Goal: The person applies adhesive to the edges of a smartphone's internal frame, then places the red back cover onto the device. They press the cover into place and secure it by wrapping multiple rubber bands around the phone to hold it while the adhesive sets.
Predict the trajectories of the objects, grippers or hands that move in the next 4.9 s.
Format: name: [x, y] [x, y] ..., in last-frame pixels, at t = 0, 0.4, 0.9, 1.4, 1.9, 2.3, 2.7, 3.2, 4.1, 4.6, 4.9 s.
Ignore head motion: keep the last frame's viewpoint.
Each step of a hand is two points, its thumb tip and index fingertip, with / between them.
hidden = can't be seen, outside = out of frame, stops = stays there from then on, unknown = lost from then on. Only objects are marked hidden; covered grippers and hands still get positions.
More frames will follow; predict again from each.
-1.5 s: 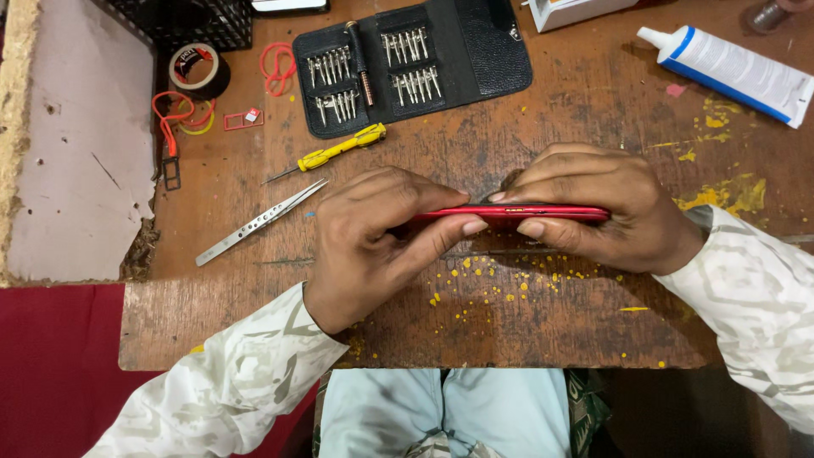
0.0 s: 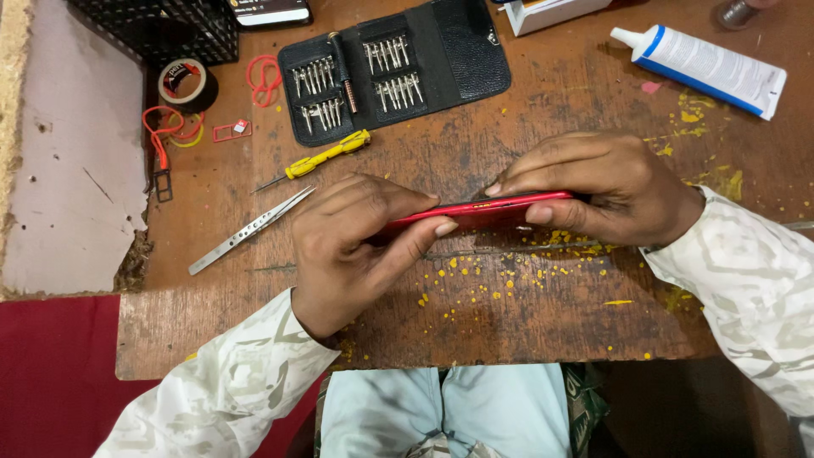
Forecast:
red smartphone body: [471, 207] [472, 208] [468, 196] [470, 218] [497, 217] [474, 217] [472, 215] [481, 221] [413, 204] [423, 193] [431, 207]
red phone back cover: [473, 215] [472, 216] [466, 215] [470, 226] [497, 221] [477, 223] [473, 225] [481, 226] [413, 218] [424, 196] [432, 208]
left hand: [446, 224]/[428, 207] [446, 227]/[427, 209] [387, 232]/[366, 183] [424, 260]/[420, 210] [480, 263]/[514, 222] [441, 264]/[475, 221] [439, 254]/[420, 192] [460, 237]/[446, 220] [344, 234]/[336, 200] [349, 228]/[326, 187] [354, 252]/[317, 149]
right hand: [528, 221]/[507, 190] [514, 227]/[501, 196] [527, 205]/[514, 180] [519, 234]/[510, 204] [523, 222]/[517, 198] [523, 234]/[513, 201] [521, 230]/[514, 197] [518, 238]/[511, 205] [460, 207]/[460, 184] [471, 168]/[482, 160] [484, 162]/[486, 158]

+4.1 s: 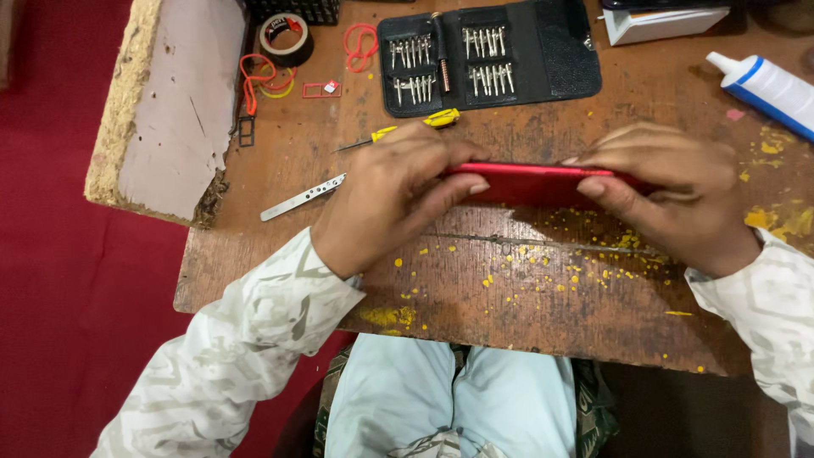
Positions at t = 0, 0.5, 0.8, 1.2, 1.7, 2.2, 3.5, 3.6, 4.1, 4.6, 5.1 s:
red smartphone body: [544, 173] [541, 169] [546, 183] [517, 168] [530, 189] [531, 203] [540, 210] [533, 266] [510, 330] [528, 342] [497, 319]
red phone back cover: [541, 187] [541, 171] [546, 184] [518, 166] [530, 187] [531, 203] [540, 210] [533, 266] [510, 329] [530, 320] [463, 219]
left hand: [479, 189]/[479, 155] [464, 191]/[450, 147] [469, 213]/[468, 106] [461, 220]/[464, 141] [470, 213]/[481, 159] [466, 253]/[481, 169] [478, 282]/[466, 192] [474, 332]/[467, 235] [450, 404]/[443, 287] [449, 385]/[440, 268] [405, 349]/[384, 226]
right hand: [582, 185]/[582, 164] [591, 153]/[595, 149] [600, 151]/[592, 149] [572, 124]/[545, 145] [576, 148]/[545, 175] [567, 169]/[547, 176] [693, 158]/[585, 163] [691, 251]/[594, 207] [585, 394]/[587, 263] [611, 403]/[611, 250] [610, 385]/[597, 354]

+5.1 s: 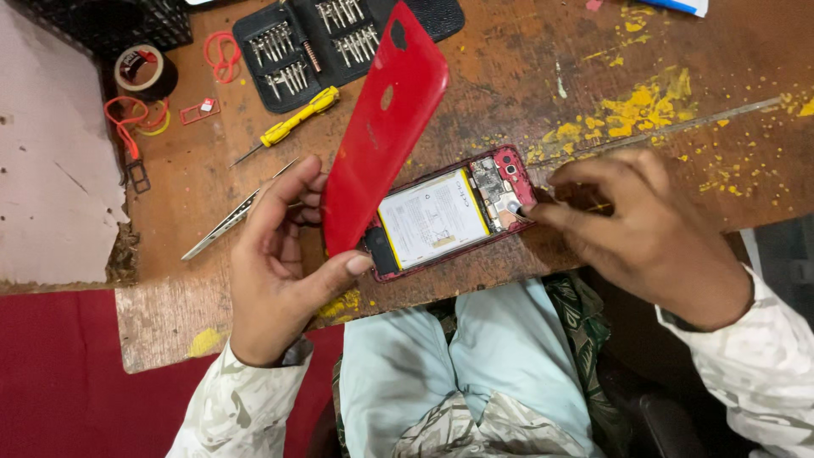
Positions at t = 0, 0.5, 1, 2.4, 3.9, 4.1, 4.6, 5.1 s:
red phone back cover: [379, 130] [378, 128] [380, 126] [394, 137] [403, 139] [408, 143] [413, 145] [429, 159]
small oval camera lens cover: hidden hidden [526, 170] [511, 161] [504, 158] [504, 158] [504, 158] hidden
left hand: [368, 260]/[315, 162] [362, 261]/[308, 161] [358, 260]/[303, 160] [364, 265]/[305, 161] [367, 265]/[302, 156] [370, 266]/[304, 157] [376, 264]/[308, 157] [395, 267]/[313, 156]
right hand: [561, 238]/[539, 214] [538, 219]/[533, 187] [534, 208]/[533, 187] [547, 194]/[534, 164] [529, 205]/[520, 172] [530, 203]/[522, 165] [522, 214]/[510, 180] [522, 217]/[522, 171]

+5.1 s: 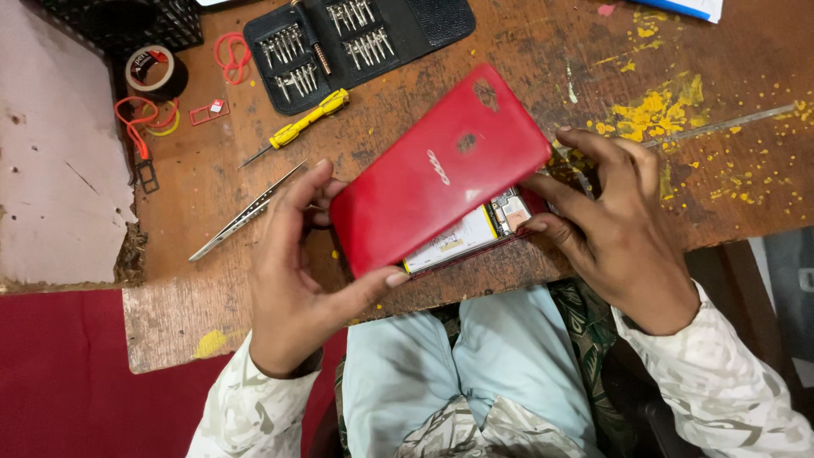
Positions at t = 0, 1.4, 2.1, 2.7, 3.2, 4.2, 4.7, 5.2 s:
red smartphone body: [460, 234] [500, 206] [495, 208] [474, 219] [460, 236] [507, 426] outside outside
red phone back cover: [439, 169] [485, 208] [485, 210] [472, 217] [461, 230] [508, 404] [533, 452] outside
small oval camera lens cover: hidden [541, 164] [536, 164] [531, 168] [530, 175] [538, 306] [544, 326] [509, 353]
left hand: [402, 278]/[323, 165] [451, 284]/[403, 175] [452, 286]/[414, 184] [437, 298]/[408, 209] [432, 282]/[390, 204] outside/[453, 427] outside/[454, 441] outside/[454, 456]
right hand: [531, 228]/[532, 181] [563, 250]/[550, 144] [559, 247]/[546, 149] [541, 253]/[535, 147] [524, 260]/[510, 159] [550, 385]/[519, 339] [562, 401]/[535, 354] [546, 438]/[528, 380]

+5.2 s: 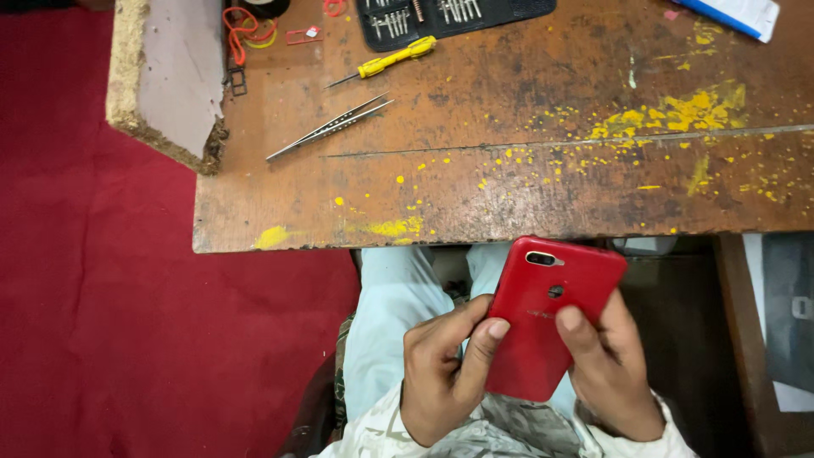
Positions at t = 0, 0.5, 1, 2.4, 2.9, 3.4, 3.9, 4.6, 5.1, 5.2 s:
red smartphone body: [547, 318] [509, 337] [583, 242] [554, 61] [565, 63] [561, 56] [568, 65] [579, 70] [589, 10] [571, 34]
red phone back cover: [547, 318] [509, 337] [583, 242] [554, 61] [565, 63] [561, 56] [568, 65] [579, 70] [589, 10] [571, 34]
red rubber band: [334, 6] [334, 6] outside hidden hidden hidden [490, 92] [511, 103] [478, 50] [463, 44]
small oval camera lens cover: [542, 258] [492, 296] [545, 180] [493, 70] [509, 77] [513, 66] [520, 75] [502, 75] outside [517, 27]
left hand: [499, 319]/[500, 302] [487, 310]/[483, 297] [365, 23]/[354, 16] [495, 4]/outside [499, 6]/outside [508, 4]/outside [484, 7]/outside [491, 26]/[530, 25] outside outside
right hand: [570, 313]/[557, 277] [527, 334]/[506, 315] [605, 228]/[577, 213] [558, 46]/[538, 69] [572, 46]/[541, 68] [573, 39]/[541, 61] [580, 46]/[554, 68] [566, 53]/[556, 78] outside [581, 10]/[558, 28]

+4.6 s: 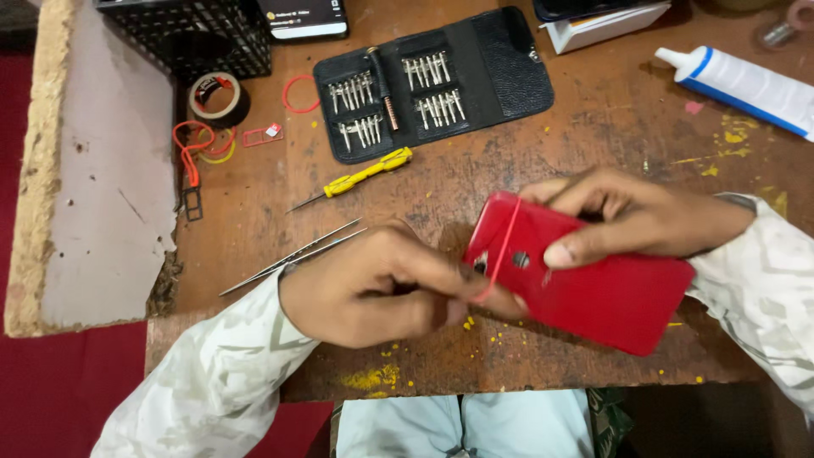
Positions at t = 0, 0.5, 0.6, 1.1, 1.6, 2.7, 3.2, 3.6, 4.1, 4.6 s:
red smartphone body: [579, 274] [591, 183] [567, 214] [541, 307] [546, 291] [545, 304] [524, 247] [525, 236] [522, 223] [515, 223]
red phone back cover: [579, 274] [591, 183] [567, 214] [541, 309] [546, 294] [545, 307] [524, 247] [525, 236] [522, 223] [515, 223]
red rubber band: [500, 252] [444, 182] [425, 175] [483, 259] [488, 236] [502, 254] [495, 192] [481, 169] [492, 164] [508, 179]
small oval camera lens cover: [480, 263] [536, 137] [499, 194] hidden hidden hidden hidden [448, 202] [453, 179] [462, 180]
left hand: [446, 301]/[500, 295] [439, 210]/[460, 204] [411, 200]/[454, 185] [489, 261]/[457, 222] [483, 252]/[459, 213] [491, 265]/[476, 235] [476, 215]/[463, 189] [478, 213]/[448, 185] [473, 203]/[434, 161] [479, 223]/[489, 194]
right hand: [560, 257]/[550, 267] [605, 161]/[567, 157] [580, 194]/[552, 195] [513, 302]/[500, 295] [522, 280]/[510, 282] [520, 298]/[506, 292] [526, 231]/[503, 227] [528, 219]/[503, 207] [538, 200]/[512, 192] [541, 197]/[504, 186]

